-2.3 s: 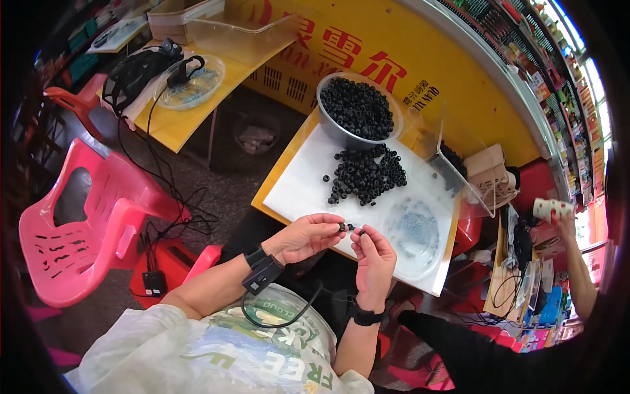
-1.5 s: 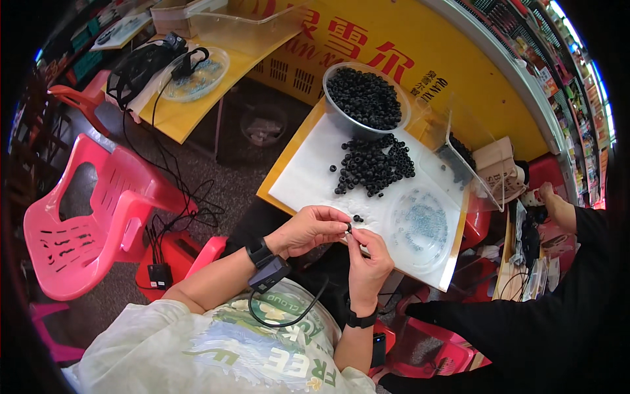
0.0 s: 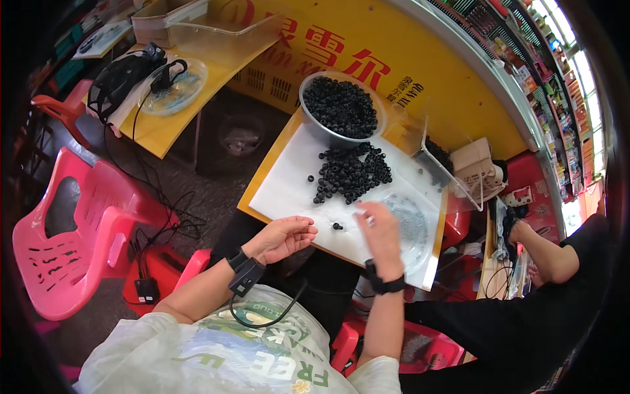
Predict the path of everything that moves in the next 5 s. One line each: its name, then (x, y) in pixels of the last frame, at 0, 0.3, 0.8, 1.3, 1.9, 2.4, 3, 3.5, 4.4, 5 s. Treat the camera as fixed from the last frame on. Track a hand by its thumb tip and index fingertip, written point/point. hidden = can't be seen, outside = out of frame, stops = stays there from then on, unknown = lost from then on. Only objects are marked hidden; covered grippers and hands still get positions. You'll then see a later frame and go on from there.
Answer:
small black plastic ring: (336, 226) (337, 224) (321, 213) (313, 216) (315, 220) (313, 219) (347, 240) (335, 240) (320, 229) (322, 234)
left hand: (304, 223)/(310, 223) (312, 222)/(318, 220) (311, 212)/(312, 206) (302, 212)/(310, 206) (304, 218)/(309, 212) (303, 217)/(308, 211) (336, 238)/(343, 230) (327, 238)/(334, 232) (313, 229)/(319, 222) (317, 231)/(323, 227)
right hand: (365, 213)/(368, 202) (337, 230)/(340, 220) (331, 229)/(334, 219) (403, 254)/(406, 247) (414, 258)/(417, 252) (411, 244)/(416, 245) (376, 256)/(381, 247) (341, 245)/(344, 237) (346, 231)/(348, 225) (341, 239)/(336, 230)

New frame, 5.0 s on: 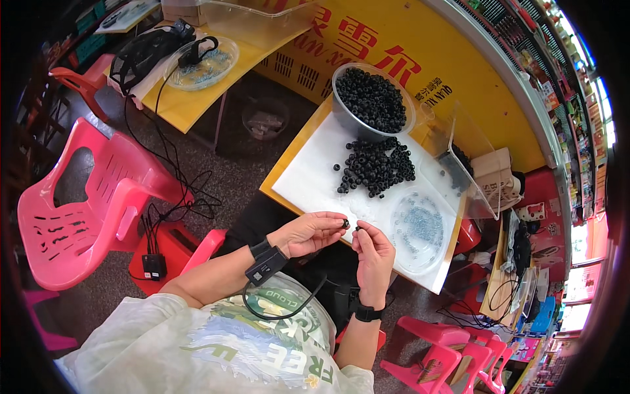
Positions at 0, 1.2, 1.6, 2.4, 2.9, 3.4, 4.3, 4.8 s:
small black plastic ring: hidden hidden hidden hidden hidden (374, 199) (334, 222) (334, 222)
left hand: (338, 221)/(344, 218) (341, 223)/(348, 219) (342, 224)/(348, 220) (340, 237)/(350, 226) (333, 218)/(344, 223) (328, 209)/(337, 208) (332, 217)/(335, 216) (330, 220)/(335, 216)
right hand: (362, 232)/(358, 222) (354, 235)/(358, 229) (350, 236)/(355, 231) (338, 246)/(341, 233) (453, 174)/(465, 163) (367, 199)/(376, 193) (439, 260)/(439, 251) (424, 259)/(425, 257)

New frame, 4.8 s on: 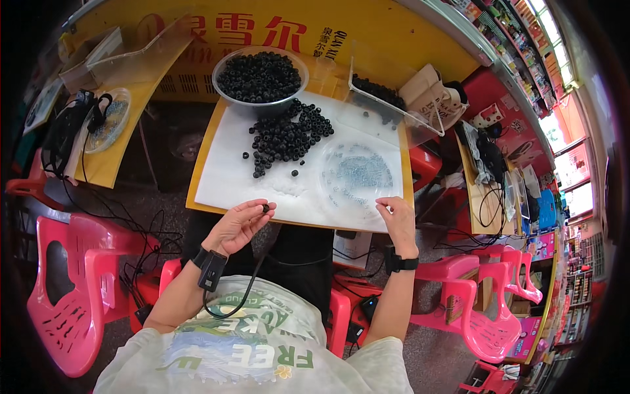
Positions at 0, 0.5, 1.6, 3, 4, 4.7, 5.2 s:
small black plastic ring: (266, 208) (269, 206) (276, 204) (271, 206) (302, 195) hidden hidden
small black plastic ring: (294, 172) (294, 172) (294, 172) (294, 172) (294, 172) (294, 174) (289, 195)
left hand: (260, 208)/(265, 202) (263, 209)/(268, 201) (267, 205)/(272, 198) (264, 206)/(270, 199) (275, 208)/(286, 205) (253, 201)/(259, 198) (279, 215)/(285, 210)
right hand: (381, 207)/(381, 204) (373, 214)/(377, 211) (306, 178)/(306, 174) (276, 214)/(277, 205) (309, 198)/(305, 185) (295, 179)/(295, 174) (288, 220)/(288, 210)

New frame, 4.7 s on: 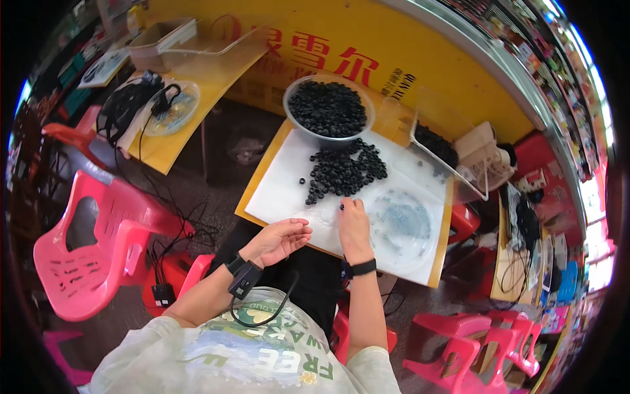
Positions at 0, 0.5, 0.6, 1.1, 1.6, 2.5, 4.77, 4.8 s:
small black plastic ring: (342, 207) (332, 226) (330, 230) (320, 250) (319, 252) (327, 245) (319, 238) (319, 238)
left hand: (299, 224)/(305, 222) (319, 242)/(326, 239) (319, 245)/(326, 243) (316, 246)/(321, 246) (314, 247)/(319, 248) (320, 242)/(326, 237) (311, 235)/(320, 230) (312, 235)/(320, 230)
right hand: (341, 212)/(342, 207) (327, 249)/(329, 240) (334, 251)/(337, 243) (416, 264)/(415, 265) (409, 270)/(406, 271) (368, 251)/(370, 246) (349, 252)/(346, 240) (348, 252)/(345, 241)

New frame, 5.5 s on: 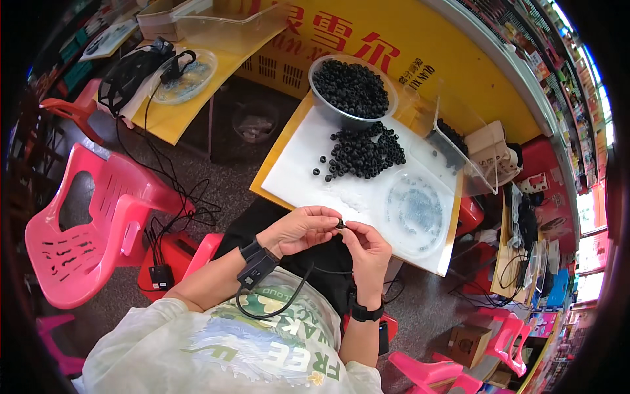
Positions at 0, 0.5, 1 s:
left hand: (333, 219)/(337, 216) (325, 220)/(331, 215) (326, 231)/(336, 231)
right hand: (346, 232)/(348, 224) (332, 233)/(339, 226) (332, 245)/(338, 231)

